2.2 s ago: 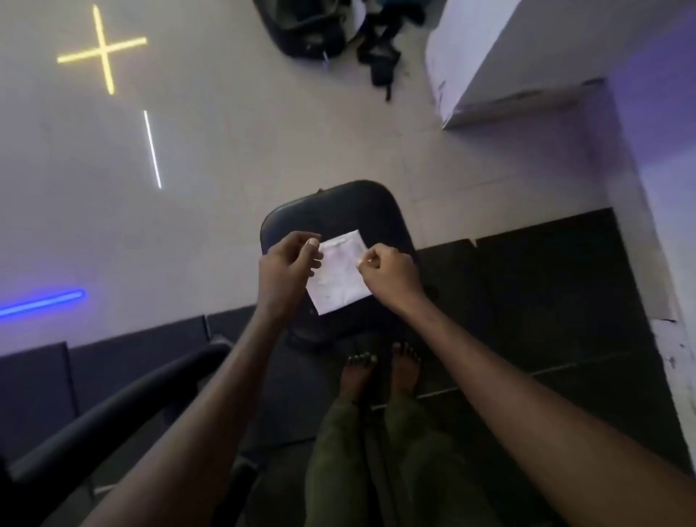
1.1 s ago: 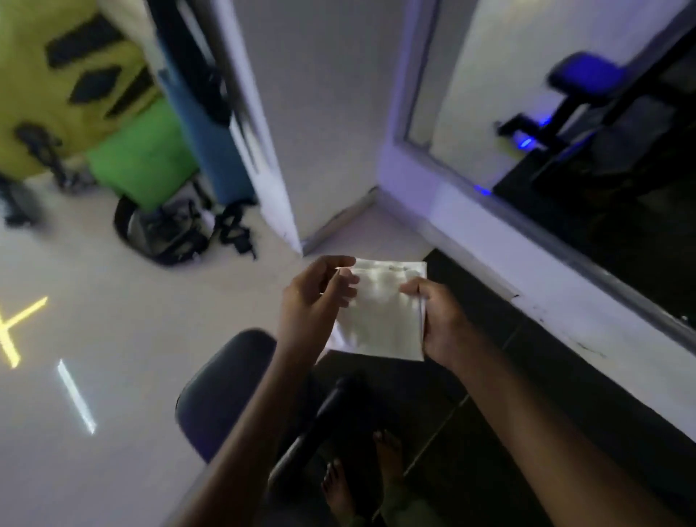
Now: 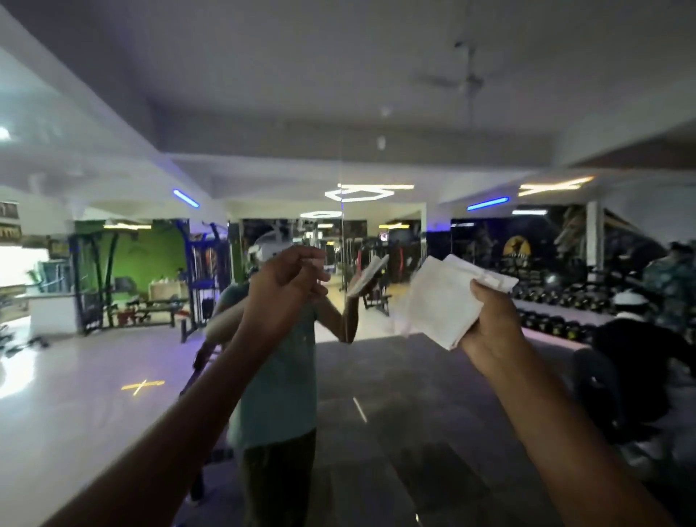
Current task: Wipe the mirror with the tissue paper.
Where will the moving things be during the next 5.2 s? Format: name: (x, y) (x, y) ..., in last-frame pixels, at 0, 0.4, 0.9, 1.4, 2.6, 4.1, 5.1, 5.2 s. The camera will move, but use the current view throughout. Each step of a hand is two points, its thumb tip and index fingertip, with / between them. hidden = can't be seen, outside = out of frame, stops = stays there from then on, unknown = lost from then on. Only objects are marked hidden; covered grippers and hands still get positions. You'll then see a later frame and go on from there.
white tissue paper: (451, 299) (435, 139) (413, 126) (377, 158) (378, 169) (401, 157) (421, 159) (421, 133)
left hand: (311, 267)/(321, 262) (323, 125)/(320, 126) (326, 113)/(313, 95) (320, 138)/(311, 110) (319, 140)/(310, 107) (320, 143)/(311, 109) stops
right hand: (465, 282)/(456, 274) (427, 139)/(439, 134) (370, 138)/(407, 97) (354, 176)/(362, 134) (359, 182)/(364, 144) (381, 149)/(381, 120) (404, 144)/(415, 120) (399, 115)/(414, 91)

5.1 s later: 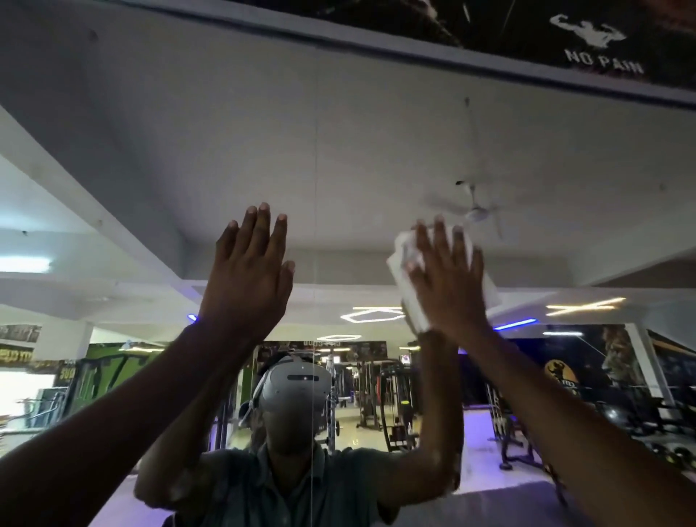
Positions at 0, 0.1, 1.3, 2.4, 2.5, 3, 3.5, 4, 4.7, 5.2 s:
white tissue paper: (438, 278) (434, 244) (402, 164) (369, 231) (356, 263) (357, 268) (376, 262) (370, 218) (442, 146) (452, 180)
left hand: (288, 259)/(277, 217) (288, 260)/(277, 218) (289, 170)/(278, 140) (289, 172)/(277, 141) (290, 172)/(277, 141) (295, 189)/(284, 161) (292, 211)/(280, 174) (287, 211)/(278, 179) (277, 166)/(258, 132) (293, 180)/(270, 151)
right hand: (411, 258)/(423, 228) (401, 221)/(418, 195) (378, 149)/(383, 122) (329, 211)/(343, 179) (316, 250)/(327, 212) (315, 259)/(326, 217) (335, 257)/(342, 217) (335, 205)/(340, 171) (421, 120)/(433, 102) (426, 163)/(441, 138)

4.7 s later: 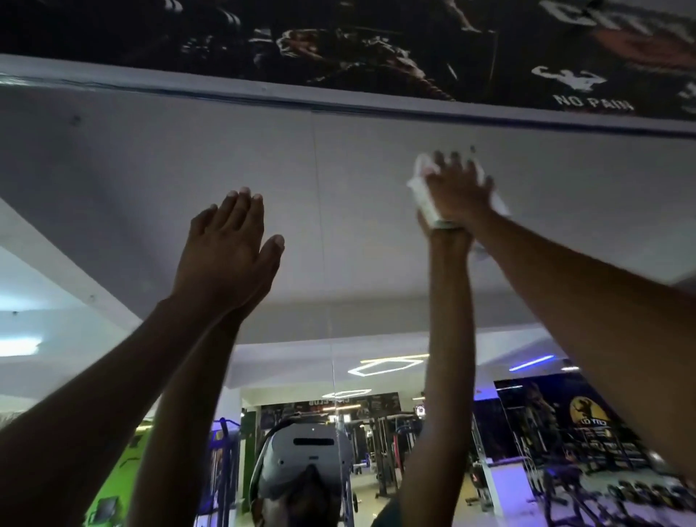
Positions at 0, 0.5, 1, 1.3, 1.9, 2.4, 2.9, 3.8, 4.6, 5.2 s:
white tissue paper: (455, 196) (474, 232) (478, 278) (428, 332) (389, 436) (432, 478) outside outside outside outside
left hand: (276, 237)/(252, 200) (296, 252)/(267, 220) (291, 295)/(276, 253) (285, 307)/(273, 260) (269, 359)/(263, 304) (309, 424)/(296, 352) (331, 477)/(312, 392) outside/(272, 462) outside/(264, 488) outside
right hand: (428, 171)/(437, 153) (441, 216)/(453, 188) (439, 266)/(447, 232) (381, 321)/(395, 271) (332, 431)/(341, 359) (372, 489)/(370, 405) outside/(407, 493) outside/(449, 445) outside/(523, 509) outside

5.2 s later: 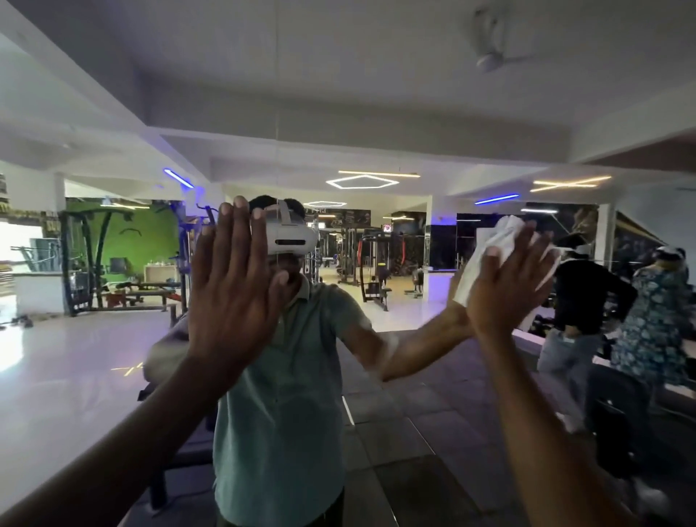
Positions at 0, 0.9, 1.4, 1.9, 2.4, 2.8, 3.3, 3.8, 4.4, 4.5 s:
white tissue paper: (503, 269) (469, 260) (496, 228) (494, 236) (466, 227) (413, 249) (388, 210) (128, 301) (121, 272) (227, 224)
left hand: (277, 265)/(249, 210) (254, 268)/(248, 213) (248, 268)/(248, 214) (253, 271)/(251, 218) (252, 272)/(248, 215) (166, 284)/(131, 221) (121, 281)/(92, 216) outside outside outside
right hand: (505, 237)/(535, 229) (449, 238)/(479, 208) (487, 196)/(516, 175) (481, 200)/(510, 178) (445, 201)/(479, 173) (388, 234)/(415, 193) (350, 196)/(378, 151) (65, 319)/(68, 253) (73, 300)/(56, 233) (181, 209)/(199, 153)

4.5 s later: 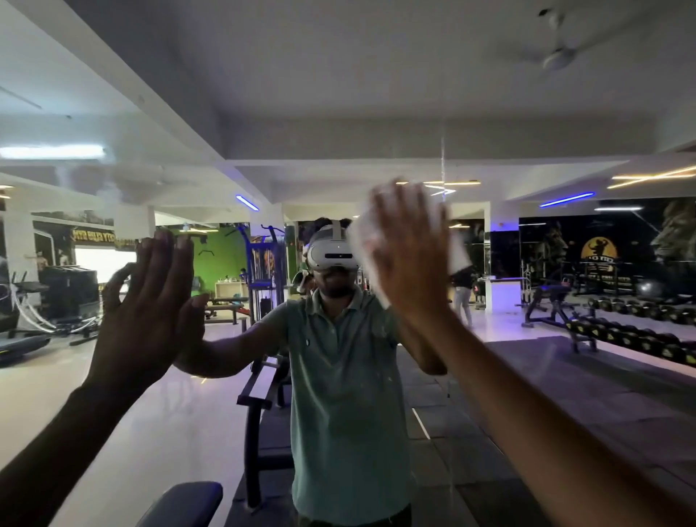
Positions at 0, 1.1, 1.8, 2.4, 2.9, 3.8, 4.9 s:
white tissue paper: (408, 244) (344, 282) (332, 305) (396, 238) (393, 236) (445, 307) (419, 351)
left hand: (197, 295)/(176, 244) (190, 298)/(174, 249) (206, 309)/(186, 262) (243, 304)/(227, 255) (242, 305)/(227, 256) (226, 323)/(215, 275) (274, 347)/(257, 296)
right hand: (372, 234)/(384, 189) (319, 258)/(363, 224) (301, 313)/(306, 262) (362, 228)/(393, 187) (358, 226)/(391, 183) (427, 282)/(472, 263) (391, 329)/(438, 301)

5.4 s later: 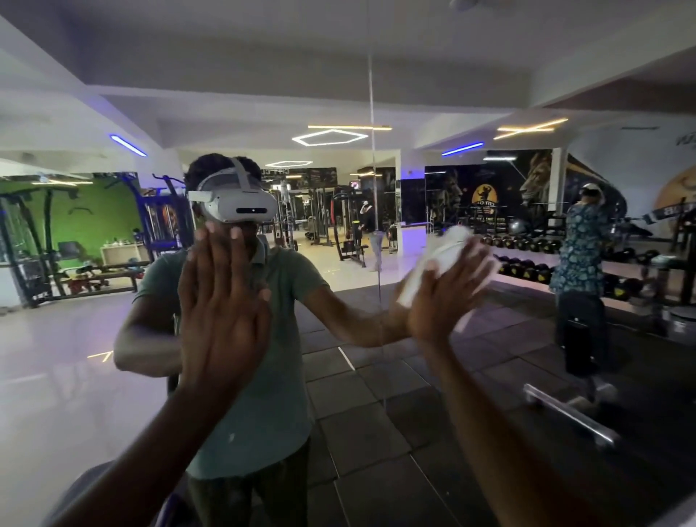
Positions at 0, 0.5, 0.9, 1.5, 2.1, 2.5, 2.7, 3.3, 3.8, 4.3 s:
white tissue paper: (447, 278) (450, 270) (470, 254) (405, 294) (468, 275) (381, 297) (320, 281) (154, 171) (144, 145) (126, 133)
left hand: (258, 283)/(228, 229) (311, 295)/(297, 245) (308, 297)/(297, 246) (307, 298)/(297, 246) (289, 305)/(292, 251) (246, 295)/(244, 239) (110, 255)/(78, 188) outside outside outside
right hand: (441, 253)/(474, 242) (445, 255)/(475, 238) (468, 230)/(497, 223) (384, 289)/(405, 250) (458, 262)/(491, 245) (369, 284)/(397, 254) (289, 267)/(329, 230) (91, 177)/(103, 99) (78, 148)/(83, 65) (49, 154)/(43, 60)

